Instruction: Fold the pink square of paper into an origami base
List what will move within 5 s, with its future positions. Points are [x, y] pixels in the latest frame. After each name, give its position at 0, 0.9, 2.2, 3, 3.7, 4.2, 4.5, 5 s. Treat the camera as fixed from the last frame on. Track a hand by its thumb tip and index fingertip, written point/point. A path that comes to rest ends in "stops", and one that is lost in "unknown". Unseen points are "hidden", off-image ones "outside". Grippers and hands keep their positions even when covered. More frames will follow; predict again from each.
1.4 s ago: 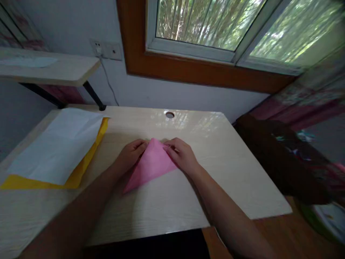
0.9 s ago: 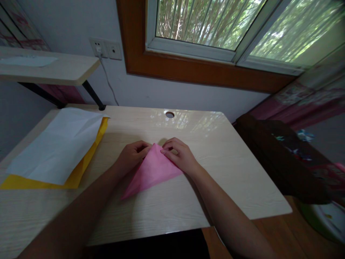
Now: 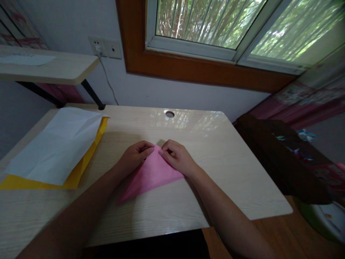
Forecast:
pink folded paper triangle: [154, 173] [153, 174] [151, 166] [159, 157] [156, 153] [157, 148] [163, 144] [174, 138]
left hand: [154, 149]/[155, 149] [155, 152]/[156, 146] [149, 145]/[148, 143] [146, 142]/[144, 140] [141, 139]/[139, 137] [138, 137]/[136, 135] [143, 139]/[139, 135] [146, 145]/[143, 141]
right hand: [160, 152]/[164, 155] [159, 153]/[163, 157] [164, 148]/[164, 142] [181, 134]/[182, 134] [187, 131]/[187, 133] [164, 148]/[162, 141] [172, 141]/[176, 131] [181, 140]/[189, 130]

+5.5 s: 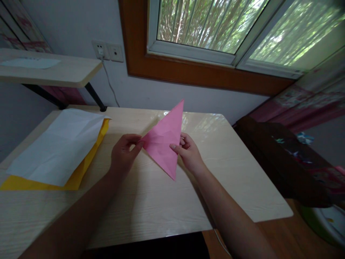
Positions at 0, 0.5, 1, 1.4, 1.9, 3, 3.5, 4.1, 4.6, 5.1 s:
pink folded paper triangle: [167, 140] [169, 139] [164, 137] [160, 138] [157, 139] [166, 137] [168, 141] [168, 145] stops
left hand: [144, 142]/[139, 137] [147, 143]/[144, 138] [151, 150]/[142, 129] [144, 142]/[136, 129] [141, 139]/[140, 130] [138, 139]/[130, 131] [137, 137]/[130, 132] [136, 134]/[133, 134] [133, 132]/[130, 131] [131, 132]/[130, 130]
right hand: [172, 146]/[175, 135] [186, 141]/[187, 139] [178, 146]/[173, 145] [166, 153]/[166, 153] [159, 157]/[162, 158] [181, 141]/[178, 139] [179, 151]/[175, 137] [177, 146]/[176, 147] [176, 150]/[178, 154] [175, 152]/[177, 156]

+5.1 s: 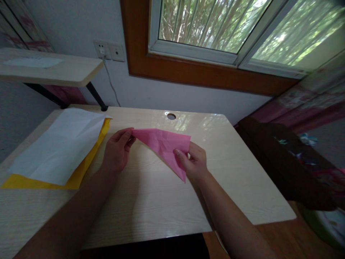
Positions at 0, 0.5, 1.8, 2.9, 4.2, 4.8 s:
pink folded paper triangle: [169, 147] [170, 147] [167, 140] [153, 136] [156, 143] [142, 145]
left hand: [132, 131]/[130, 130] [130, 131]/[129, 128] [135, 133]/[135, 126] [127, 131]/[124, 126] [135, 135]/[137, 133] [140, 138]/[139, 135]
right hand: [176, 152]/[178, 156] [178, 149]/[181, 154] [178, 150]/[175, 149] [177, 147]/[174, 146] [170, 147]/[170, 151] [169, 148]/[171, 145]

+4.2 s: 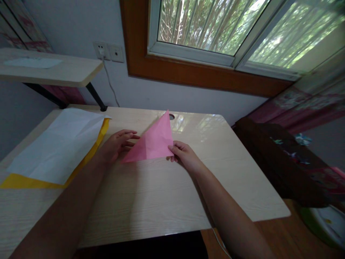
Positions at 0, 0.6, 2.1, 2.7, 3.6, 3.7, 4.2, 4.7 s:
pink folded paper triangle: [155, 142] [142, 145] [145, 149] [147, 149] [169, 131] [170, 130] [180, 119] [177, 119]
left hand: [135, 135]/[136, 133] [139, 138]/[138, 135] [144, 145]/[139, 135] [146, 144]/[143, 135] [154, 152]/[150, 157] [154, 153]/[149, 156] [151, 149]/[148, 148] [142, 138]/[140, 137]
right hand: [169, 146]/[168, 151] [168, 148]/[169, 145] [168, 145]/[174, 139] [166, 143]/[166, 150] [185, 134]/[186, 138] [186, 133]/[186, 138] [191, 132]/[192, 135] [181, 135]/[184, 136]

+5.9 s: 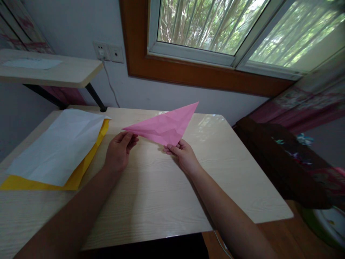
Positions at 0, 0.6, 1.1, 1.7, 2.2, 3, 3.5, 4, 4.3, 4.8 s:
pink folded paper triangle: [166, 127] [160, 131] [162, 147] [160, 154] stops
left hand: [134, 133]/[132, 134] [134, 134]/[133, 137] [141, 138]/[139, 143] [134, 140]/[128, 127] [141, 146]/[143, 140] [142, 147]/[144, 139] [146, 152]/[150, 144] [149, 157]/[153, 147] [145, 154]/[145, 143] [141, 152]/[136, 141]
right hand: [168, 145]/[168, 142] [164, 151]/[163, 149] [188, 136]/[187, 141] [154, 161]/[153, 144] stops

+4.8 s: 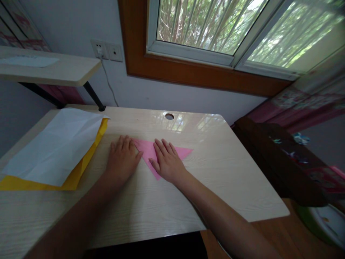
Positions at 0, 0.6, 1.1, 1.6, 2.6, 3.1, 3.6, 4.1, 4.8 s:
pink folded paper triangle: [157, 155] [158, 155] [158, 156] [158, 157] [161, 161] [158, 163] [158, 165] [160, 171] [158, 171]
left hand: [140, 151]/[135, 141] [135, 143]/[132, 137] [136, 143]/[131, 138] [136, 144]/[131, 142] [143, 142]/[138, 131] [139, 136]/[135, 128] [138, 135]/[136, 131] [144, 139]/[142, 137] [141, 137]/[144, 139]

